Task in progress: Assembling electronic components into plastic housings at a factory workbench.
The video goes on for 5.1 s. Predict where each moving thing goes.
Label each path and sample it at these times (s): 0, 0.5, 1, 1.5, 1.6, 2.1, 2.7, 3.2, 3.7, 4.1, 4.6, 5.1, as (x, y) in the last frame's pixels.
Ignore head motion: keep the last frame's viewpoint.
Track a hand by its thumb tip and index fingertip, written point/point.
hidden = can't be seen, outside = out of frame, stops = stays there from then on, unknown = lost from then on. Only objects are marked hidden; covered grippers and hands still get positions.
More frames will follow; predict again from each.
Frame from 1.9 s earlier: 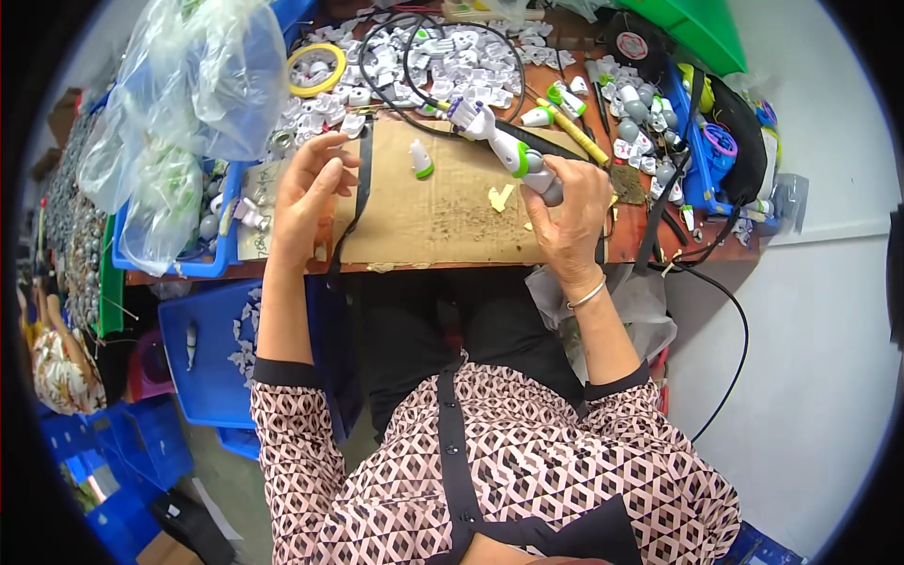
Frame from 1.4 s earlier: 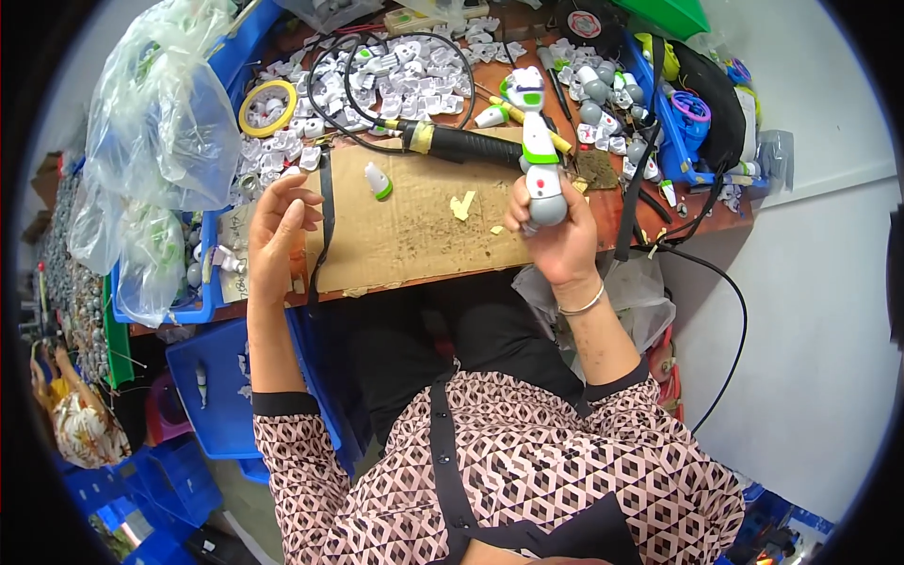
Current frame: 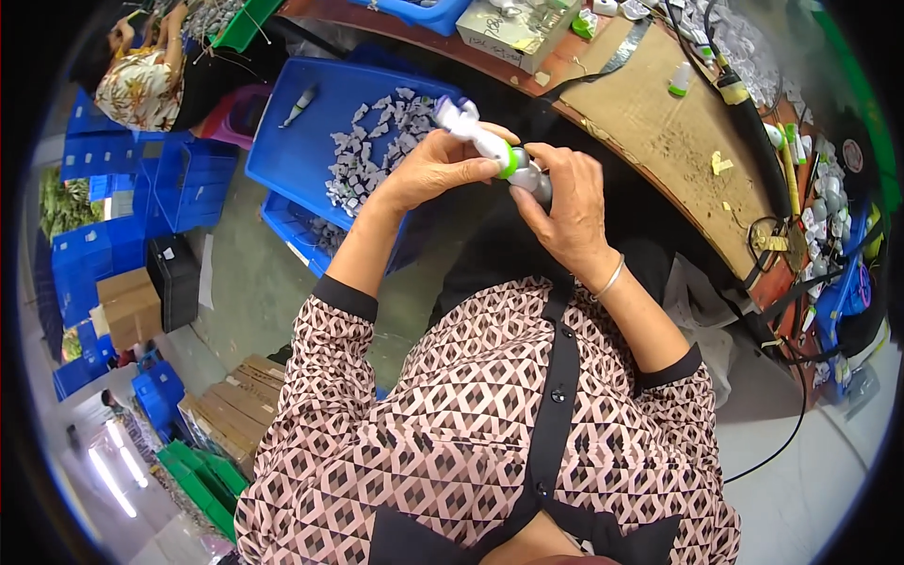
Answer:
assembled white, green and grey toy arm: (497, 153) (480, 134) (440, 125) (395, 131) (390, 137) (312, 120) (310, 115) (310, 115) (314, 116) (313, 140) (305, 123) (305, 123)
left hand: (499, 167)/(512, 147) (489, 158)/(503, 129) (458, 146)/(468, 125) (413, 142)/(407, 139) (407, 147)/(398, 142) (329, 142)/(316, 139) (434, 154)/(435, 148) (373, 128)/(371, 123) (330, 151)/(321, 141) (328, 129)/(319, 131) (393, 127)/(388, 124) (421, 109)/(420, 108)
right hand: (524, 189)/(533, 148) (514, 161)/(513, 125) (485, 159)/(477, 123) (490, 160)/(487, 135) (491, 162)/(486, 139) (488, 168)/(484, 149) unknown

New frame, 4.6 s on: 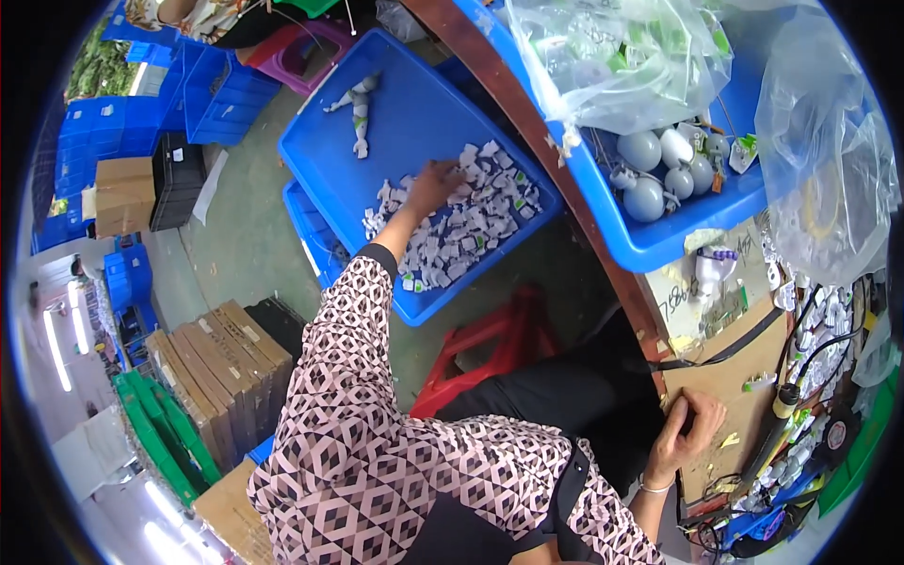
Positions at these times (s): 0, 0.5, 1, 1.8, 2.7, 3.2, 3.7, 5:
grey and white toy upper arm with wire: hidden hidden hidden hidden hidden hidden (664, 130) (760, 90)
left hand: (462, 175)/(458, 164) (502, 177)/(501, 168) (404, 194)/(396, 183) (669, 243)/(671, 220) (724, 381)/(717, 368) (721, 387)/(725, 376) (723, 387)/(718, 370) (724, 380)/(719, 371)
right hand: (685, 398)/(687, 393) (684, 398)/(686, 395) (673, 390)/(679, 390) (751, 328)/(756, 321) (811, 130)/(810, 111) (711, 124)/(719, 116) (649, 143)/(664, 112) (807, 77)/(779, 63)

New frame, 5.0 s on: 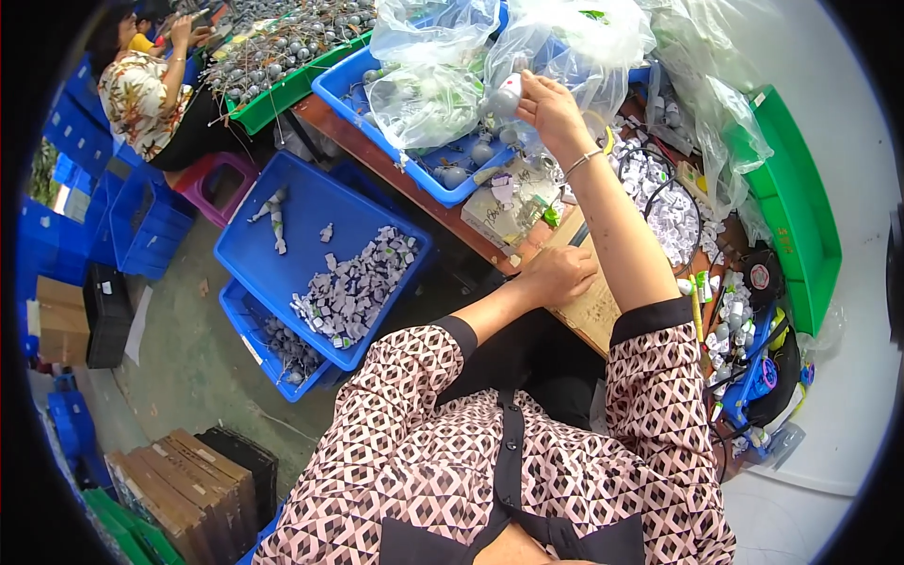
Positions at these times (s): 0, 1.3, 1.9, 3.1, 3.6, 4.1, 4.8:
grey and white toy upper arm with wire: (504, 97) (586, 243) (544, 273) (506, 216) (515, 228) (512, 222) (601, 267)
left hand: (593, 277)/(584, 274) (588, 257)/(586, 219) (549, 290)/(556, 254) (516, 224)/(509, 201) (520, 231)/(512, 206) (518, 229)/(512, 204) (588, 265)/(584, 256)
right hand: (525, 72)/(512, 76) (607, 263)/(589, 273) (568, 235)/(561, 229) (540, 211)/(542, 212) (538, 209)/(540, 219) (538, 207)/(540, 218) (594, 282)/(600, 255)

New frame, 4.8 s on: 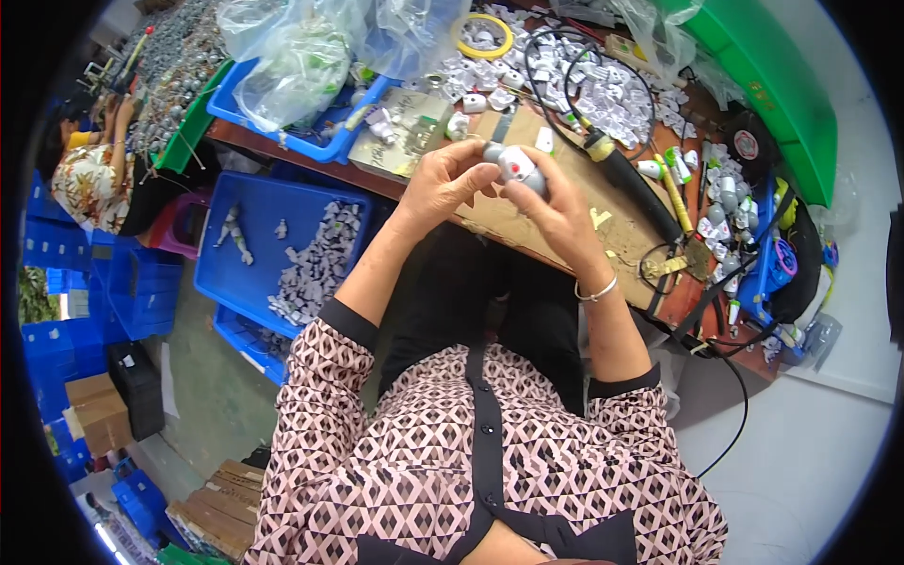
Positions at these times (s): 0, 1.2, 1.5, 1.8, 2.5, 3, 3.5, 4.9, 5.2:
grey and white toy upper arm with wire: (517, 168) (581, 214) (575, 213) (573, 207) (572, 209) (561, 217) (544, 206) (511, 216) (511, 216)
left hand: (497, 171)/(498, 163) (526, 162)/(552, 162) (523, 161)/(551, 160) (522, 161)/(551, 162) (524, 160)/(552, 162) (532, 168)/(549, 166) (542, 180)/(552, 157) (532, 190)/(544, 180) (535, 191)/(544, 178)
right hand: (509, 188)/(513, 155) (605, 214)/(581, 197) (596, 217)/(579, 197) (594, 212)/(576, 193) (589, 215)/(576, 195) (554, 245)/(569, 198) (541, 230)/(548, 188) (545, 176)/(549, 168) (538, 176)/(551, 174)

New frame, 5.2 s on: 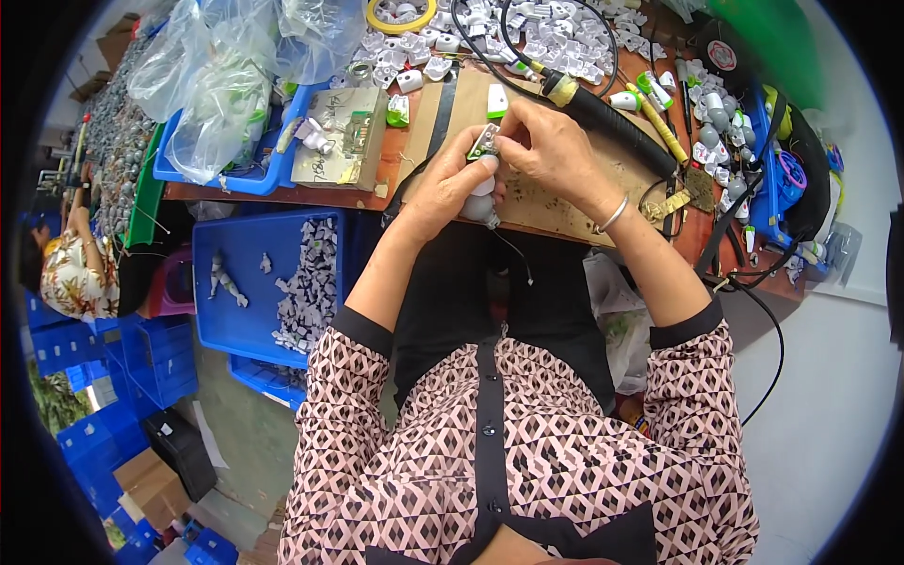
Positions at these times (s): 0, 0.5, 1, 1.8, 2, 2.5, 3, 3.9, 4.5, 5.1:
grey and white toy upper arm with wire: (479, 192) (443, 197) (445, 198) (443, 196) (442, 198) (446, 199) (447, 202) (448, 200) (447, 202) (451, 209)
white and green forearm half shell: (483, 144) (444, 147) (448, 150) (446, 146) (442, 148) (447, 152) (448, 154) (452, 149) (455, 151) (453, 158)
white and purple toy hand: hidden hidden hidden outside (510, 147) hidden hidden hidden (498, 132) (475, 123)
left hand: (497, 158)/(505, 140) (444, 144)/(459, 146) (447, 147)/(463, 149) (439, 146)/(455, 149) (443, 150)/(459, 148) (460, 162)/(464, 142) (461, 163)/(469, 149) (459, 146)/(469, 151) stops
right hand: (498, 140)/(512, 133) (464, 101)/(469, 104) outside outside (509, 135)/(500, 132) (472, 136)/(464, 129) (471, 140)/(473, 133) (474, 139)/(484, 132) (492, 132)/(505, 119) (469, 143)/(461, 127)

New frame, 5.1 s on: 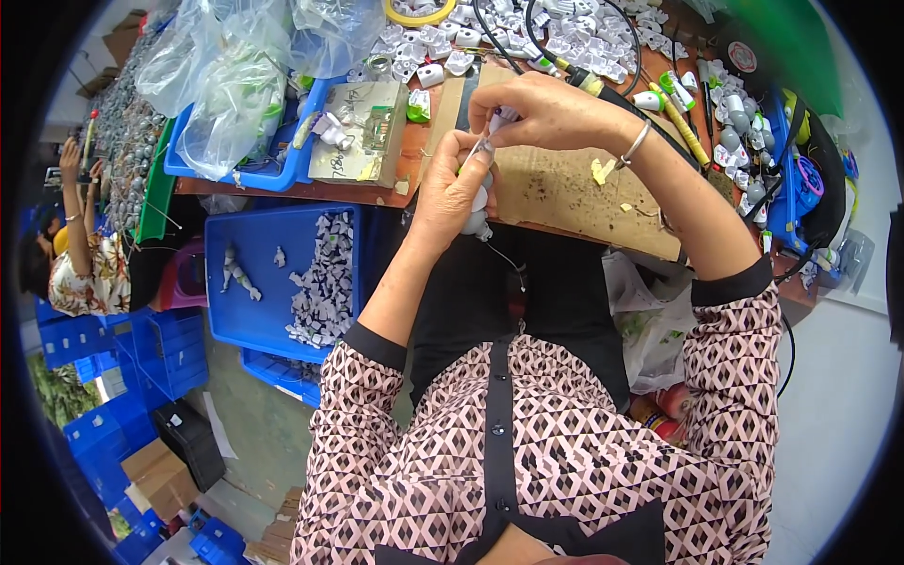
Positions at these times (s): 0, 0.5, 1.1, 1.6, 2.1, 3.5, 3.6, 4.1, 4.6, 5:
grey and white toy upper arm with wire: (476, 206) (476, 209) (486, 214) (501, 214) (494, 155) (491, 178) (490, 179) (486, 179) (487, 178) (481, 171)
white and green forearm half shell: (479, 155) (490, 157) (491, 160) (506, 159) (470, 109) (490, 126) (489, 128) (485, 128) (485, 127) (471, 122)
white and purple toy hand: (501, 120) (506, 116) (516, 117) (527, 119) (454, 74) (501, 84) (500, 84) (496, 82) (492, 80) (472, 76)
left hand: (487, 147)/(488, 150) (494, 154)/(490, 160) (506, 152)/(497, 159) (509, 153)/(501, 155) (471, 112)/(478, 94) (497, 157)/(504, 111) (501, 160)/(502, 112) (494, 159)/(493, 108) (497, 160)/(493, 108) (485, 154)/(475, 101)
right hand: (496, 140)/(488, 124) (502, 141)/(485, 115) (511, 141)/(505, 111) (513, 132)/(505, 113) (495, 165)/(499, 150) (501, 124)/(514, 130) (498, 126)/(505, 130) (497, 125)/(502, 131) (500, 126)/(501, 127) (523, 98)/(539, 92)

